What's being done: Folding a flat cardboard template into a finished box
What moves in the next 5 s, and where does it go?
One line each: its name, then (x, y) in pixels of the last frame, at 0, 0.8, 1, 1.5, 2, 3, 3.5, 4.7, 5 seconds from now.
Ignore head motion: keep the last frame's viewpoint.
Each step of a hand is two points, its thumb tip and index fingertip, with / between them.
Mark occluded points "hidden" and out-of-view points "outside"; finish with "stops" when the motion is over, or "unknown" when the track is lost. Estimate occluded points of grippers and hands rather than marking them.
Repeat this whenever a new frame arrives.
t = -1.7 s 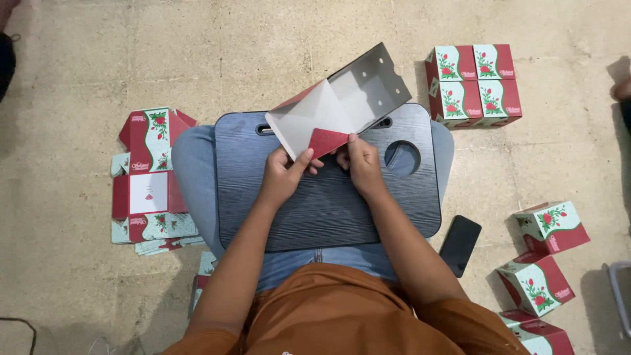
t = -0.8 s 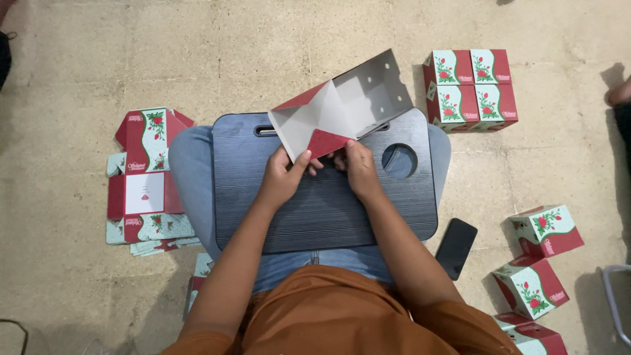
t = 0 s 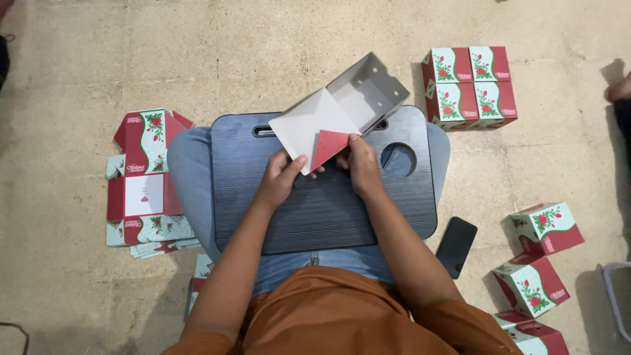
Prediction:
red and mint floral cardboard box: (337, 112) (333, 111) (325, 114) (309, 96) (315, 106) (305, 107) (300, 106) (296, 94) (300, 105)
left hand: (309, 156)/(314, 161) (267, 136)/(290, 146) (269, 136)/(284, 144) (287, 140)/(290, 151) (290, 147)/(296, 153) (304, 151)/(299, 156) (313, 157)/(305, 156) (313, 154)/(301, 150) (315, 160)/(303, 146)
right hand: (354, 137)/(344, 152) (326, 150)/(325, 163) (329, 148)/(328, 165) (339, 144)/(328, 138) (344, 140)/(337, 150) (322, 155)/(327, 169) (360, 132)/(339, 140) (340, 136)/(337, 152) (317, 154)/(324, 165)

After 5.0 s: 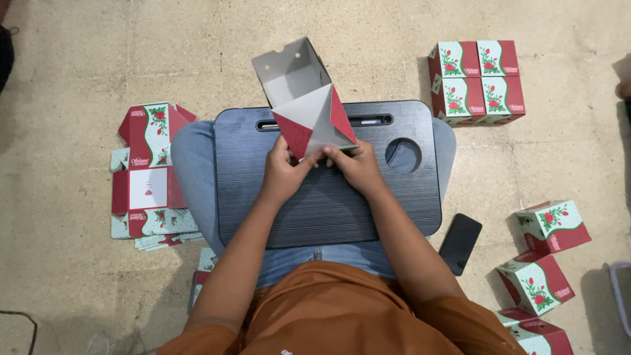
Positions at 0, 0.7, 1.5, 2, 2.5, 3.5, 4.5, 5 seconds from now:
red and mint floral cardboard box: (305, 99) (298, 97) (293, 82) (303, 116) (310, 123) (301, 106) (310, 136) (302, 99)
left hand: (319, 155)/(307, 140) (309, 145)/(303, 132) (317, 152)/(310, 139) (234, 138)/(258, 109) (240, 134)/(280, 118) (226, 128)/(266, 109) (236, 127)/(287, 116) (241, 125)/(274, 108)
right hand: (321, 148)/(328, 159) (353, 130)/(333, 152) (330, 148)/(338, 134) (366, 149)/(384, 100) (372, 145)/(374, 96) (357, 135)/(370, 101) (370, 145)/(370, 108) (372, 130)/(353, 110)

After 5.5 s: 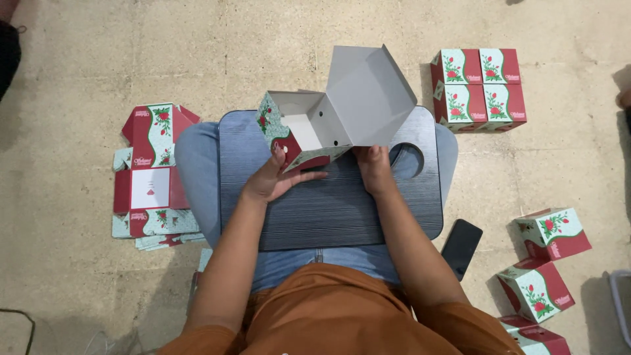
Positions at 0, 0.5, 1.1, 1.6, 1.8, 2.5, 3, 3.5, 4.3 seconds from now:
red and mint floral cardboard box: (330, 113) (329, 117) (309, 128) (309, 129) (310, 129) (312, 124) (298, 129) (298, 128) (303, 127)
left hand: (281, 148)/(314, 138) (270, 137)/(315, 133) (263, 132)/(316, 137) (275, 139)/(318, 138) (279, 142)/(319, 141) (295, 156)/(283, 117) (285, 142)/(280, 115) (284, 140)/(280, 111) (288, 145)/(280, 113)
right hand: (375, 142)/(365, 121) (351, 162)/(350, 140) (339, 162)/(335, 126) (317, 169)/(330, 133) (328, 158)/(336, 130) (334, 153)/(350, 125) (318, 164)/(327, 130) (322, 164)/(331, 125) (327, 151)/(337, 121)

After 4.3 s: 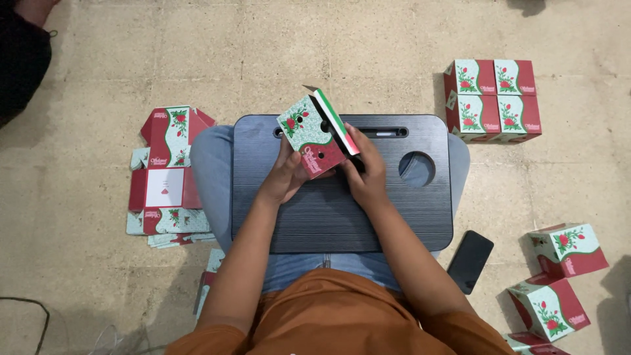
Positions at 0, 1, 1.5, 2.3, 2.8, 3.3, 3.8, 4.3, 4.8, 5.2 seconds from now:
red and mint floral cardboard box: (317, 133) (316, 140) (311, 136) (319, 142) (322, 144) (316, 137) (310, 139) (322, 137) (329, 136) (329, 138)
left hand: (302, 150)/(295, 119) (307, 166)/(273, 116) (315, 170)/(271, 120) (332, 183)/(305, 151) (341, 186)/(305, 159) (317, 185)/(280, 138) (313, 173)/(267, 114) (338, 178)/(290, 125) (337, 178)/(300, 125) (337, 178)/(299, 124)
right hand: (339, 158)/(350, 129) (354, 162)/(344, 140) (353, 155)/(344, 138) (367, 163)/(350, 136) (365, 162)/(347, 136) (351, 160)/(341, 139) (354, 176)/(336, 135) (374, 175)/(346, 134) (353, 153)/(357, 133) (354, 157)/(353, 136)

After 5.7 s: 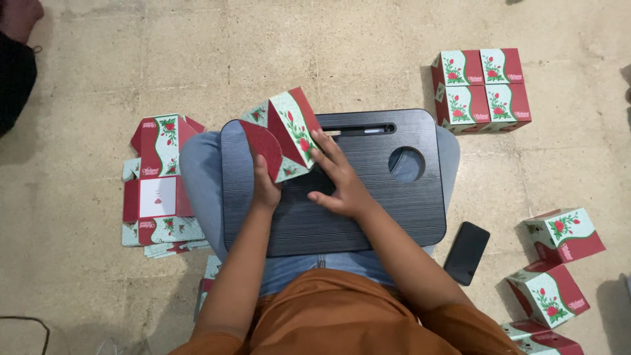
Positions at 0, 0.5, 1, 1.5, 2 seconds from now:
red and mint floral cardboard box: (282, 135) (316, 153) (310, 146) (311, 148) (319, 143)
left hand: (261, 156)/(252, 128) (282, 148)/(272, 120) (298, 161)/(283, 130) (294, 160)/(282, 125) (308, 162)/(285, 126)
right hand: (305, 198)/(309, 150) (332, 154)/(373, 115) (331, 162)/(361, 117) (336, 160)/(351, 119) (344, 146)/(351, 121)

